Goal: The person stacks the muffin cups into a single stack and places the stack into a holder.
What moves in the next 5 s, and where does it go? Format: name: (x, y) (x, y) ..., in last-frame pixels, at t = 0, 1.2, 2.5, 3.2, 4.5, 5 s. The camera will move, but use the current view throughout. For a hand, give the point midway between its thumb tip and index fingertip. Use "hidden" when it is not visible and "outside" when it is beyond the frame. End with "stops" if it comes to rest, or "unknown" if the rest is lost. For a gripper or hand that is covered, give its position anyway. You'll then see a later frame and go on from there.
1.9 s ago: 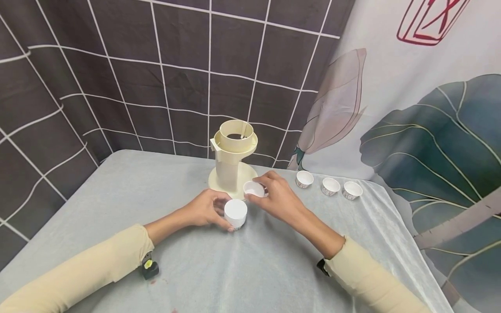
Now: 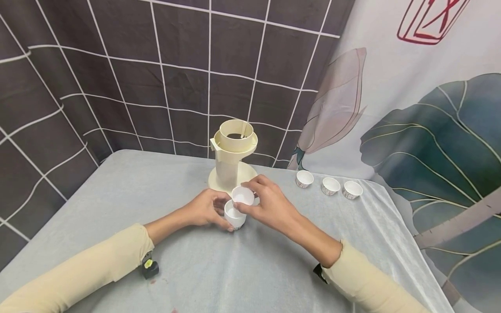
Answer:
white paper muffin cup: (243, 197) (236, 208) (236, 210) (236, 210) hidden hidden
right hand: (241, 197) (235, 207) (235, 215) (236, 213) (261, 200) (274, 190)

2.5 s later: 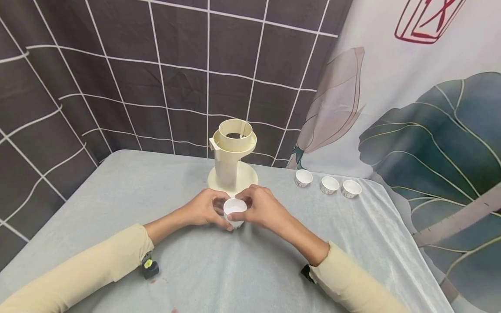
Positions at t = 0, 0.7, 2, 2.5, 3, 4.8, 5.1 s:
right hand: (234, 214) (236, 213) (260, 199) (273, 189) (286, 181) (304, 176) (303, 176)

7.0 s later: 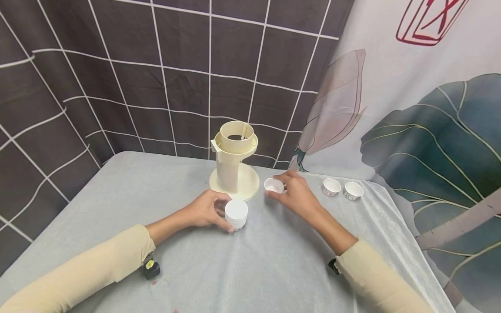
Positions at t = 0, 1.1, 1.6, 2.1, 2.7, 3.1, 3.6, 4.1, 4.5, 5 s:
white paper muffin cup: (274, 187) (252, 194) (243, 200) (238, 206) (236, 210) (237, 210) (236, 210) (236, 210) hidden hidden
right hand: (274, 186) (251, 194) (241, 200) (237, 206) (237, 209) (237, 211) (237, 213) (245, 211) (276, 194) (313, 180)

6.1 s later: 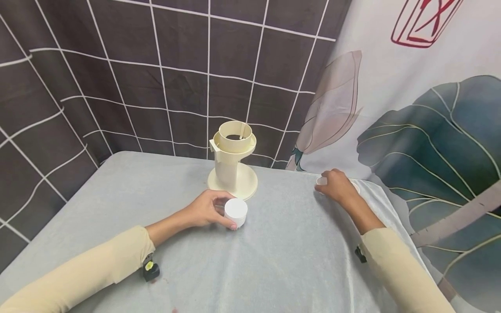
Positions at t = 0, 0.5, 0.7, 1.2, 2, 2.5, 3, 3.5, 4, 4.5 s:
white paper muffin cup: (323, 183) (303, 183) (294, 184) (264, 185) (240, 197) (235, 207) (233, 208) (233, 208) (233, 207) hidden
right hand: (324, 182) (302, 179) (293, 179) (262, 183) (236, 196) (229, 207) (228, 212) (228, 213) (239, 213) (271, 188)

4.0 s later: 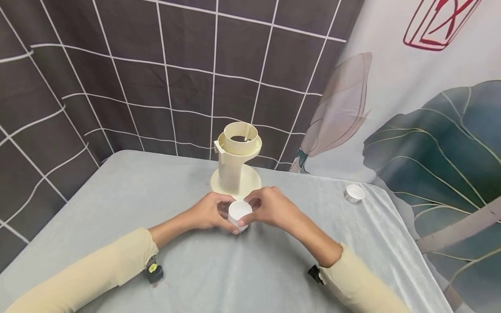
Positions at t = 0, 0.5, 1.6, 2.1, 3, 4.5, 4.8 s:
white paper muffin cup: (355, 193) (355, 193) (349, 190) (344, 189) (312, 186) (260, 195) (248, 205)
right hand: (244, 216) (276, 191) (352, 191) (345, 188) (310, 182) (253, 192) (241, 200)

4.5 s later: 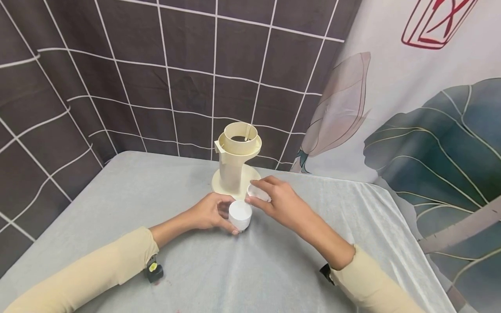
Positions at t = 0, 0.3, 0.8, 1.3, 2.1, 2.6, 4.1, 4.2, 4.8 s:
stack of white muffin cups: (240, 215) (240, 218) (240, 219) (240, 216) (240, 217) (240, 210) (248, 134) (248, 128) (247, 117)
white paper muffin cup: (258, 193) (246, 202) (241, 212) (240, 212) hidden hidden hidden hidden hidden
left hand: (243, 222) (243, 222) (244, 221) (243, 223) (238, 214) (238, 207) (247, 126) (248, 122) (248, 110)
right hand: (253, 191) (241, 199) (234, 210) (235, 212) (242, 220) (244, 210) (255, 128) (255, 124) (253, 111)

